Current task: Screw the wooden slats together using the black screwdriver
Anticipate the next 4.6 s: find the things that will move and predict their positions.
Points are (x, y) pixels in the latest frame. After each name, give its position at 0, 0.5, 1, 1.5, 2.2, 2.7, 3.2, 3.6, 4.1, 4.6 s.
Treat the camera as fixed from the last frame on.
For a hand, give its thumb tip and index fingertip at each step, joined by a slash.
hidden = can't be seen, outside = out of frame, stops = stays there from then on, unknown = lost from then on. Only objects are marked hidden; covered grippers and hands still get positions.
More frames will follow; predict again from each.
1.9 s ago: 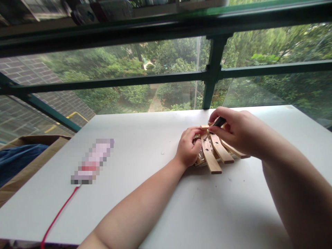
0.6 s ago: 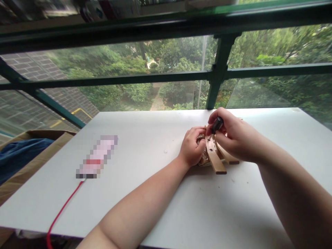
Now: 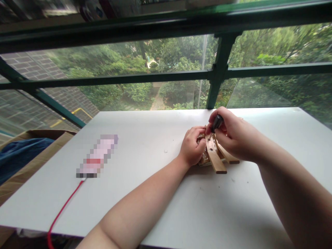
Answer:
right hand: (218, 132)/(212, 125) (219, 130)/(216, 124) (216, 130)/(213, 126) (214, 129)/(219, 128) (215, 128)/(215, 113) (212, 122)/(220, 130) (216, 123)/(221, 131) (216, 126)/(220, 126) (214, 124)/(228, 125) (212, 127)/(212, 122)

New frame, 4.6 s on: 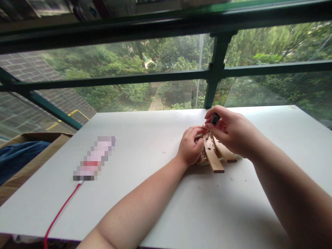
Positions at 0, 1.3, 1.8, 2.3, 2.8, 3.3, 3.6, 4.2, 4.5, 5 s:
right hand: (210, 126)/(209, 122) (209, 128)/(210, 126) (209, 128)/(211, 126) (209, 128)/(210, 126) (214, 128)/(209, 125) (210, 128)/(220, 126) (210, 128)/(225, 126) (212, 123)/(212, 116) (209, 128)/(209, 127) (219, 129)/(212, 123)

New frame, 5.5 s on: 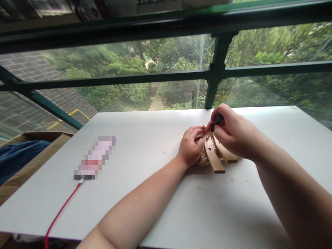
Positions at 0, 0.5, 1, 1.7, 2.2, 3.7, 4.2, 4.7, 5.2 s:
right hand: (218, 129)/(214, 122) (215, 126)/(213, 121) (212, 126)/(215, 124) (210, 127)/(222, 126) (212, 127)/(216, 124) (220, 129)/(214, 122) (217, 127)/(214, 117) (215, 128)/(219, 126) (215, 127)/(221, 127)

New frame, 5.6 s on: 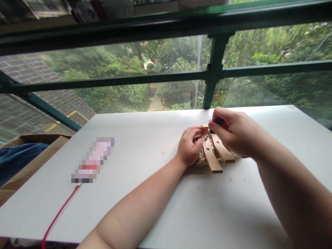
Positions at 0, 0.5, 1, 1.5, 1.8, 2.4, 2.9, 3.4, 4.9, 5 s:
right hand: (213, 125)/(220, 128) (216, 128)/(216, 128) (213, 124)/(222, 127) (209, 125)/(225, 128) (208, 124)/(222, 125) (209, 127)/(218, 125) (208, 126)/(215, 125) (208, 126)/(215, 124) (214, 130)/(208, 123) (213, 131)/(210, 126)

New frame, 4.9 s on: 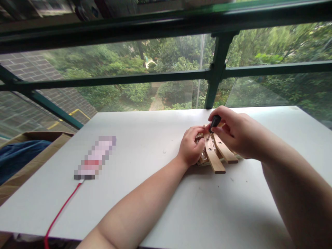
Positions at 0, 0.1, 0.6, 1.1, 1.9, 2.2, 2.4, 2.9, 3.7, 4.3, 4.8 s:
black screwdriver: (214, 124) (214, 124) (217, 123) (217, 124) (216, 126) (217, 123) (216, 124) (216, 124) (219, 123) (221, 124) (222, 123)
right hand: (217, 130)/(211, 123) (216, 131)/(213, 126) (215, 129)/(222, 126) (214, 131)/(223, 127) (211, 132)/(219, 127) (213, 128)/(213, 121) (211, 129)/(212, 126) (217, 131)/(214, 126) (217, 129)/(219, 126) (213, 128)/(225, 127) (216, 127)/(211, 112)

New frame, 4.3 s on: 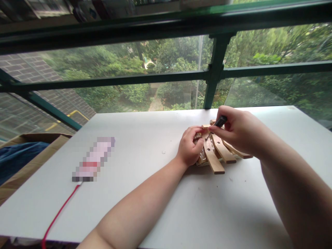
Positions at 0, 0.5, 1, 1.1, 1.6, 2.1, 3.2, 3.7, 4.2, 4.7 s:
right hand: (211, 129)/(223, 127) (214, 127)/(209, 113) (212, 127)/(214, 125) (212, 127)/(214, 125) (211, 127)/(217, 126) (211, 130)/(212, 127) (211, 131)/(222, 128) (210, 132)/(223, 129) (214, 129)/(214, 122) (215, 132)/(213, 130)

